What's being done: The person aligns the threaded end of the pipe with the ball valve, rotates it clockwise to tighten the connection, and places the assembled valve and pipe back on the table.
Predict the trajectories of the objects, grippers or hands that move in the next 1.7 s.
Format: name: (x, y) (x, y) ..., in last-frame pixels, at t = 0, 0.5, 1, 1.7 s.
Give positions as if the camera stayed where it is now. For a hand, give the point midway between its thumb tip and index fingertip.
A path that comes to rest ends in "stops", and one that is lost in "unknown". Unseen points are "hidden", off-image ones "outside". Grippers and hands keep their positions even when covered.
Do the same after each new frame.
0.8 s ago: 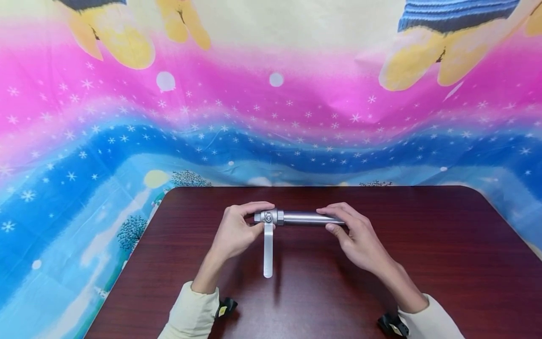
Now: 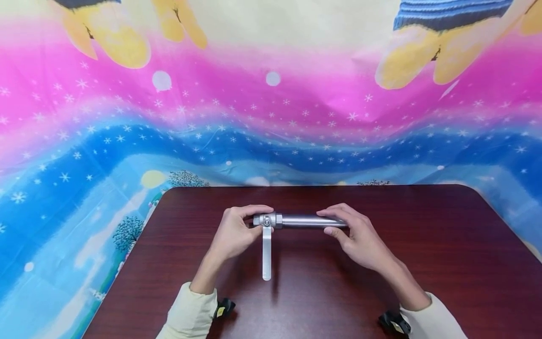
steel ball valve with lever handle: (267, 222) (267, 224) (267, 227) (269, 236)
threaded steel pipe: (313, 221) (314, 224) (313, 228) (314, 237)
left hand: (271, 220) (270, 222) (270, 226) (271, 235)
right hand: (324, 222) (324, 225) (323, 230) (323, 239)

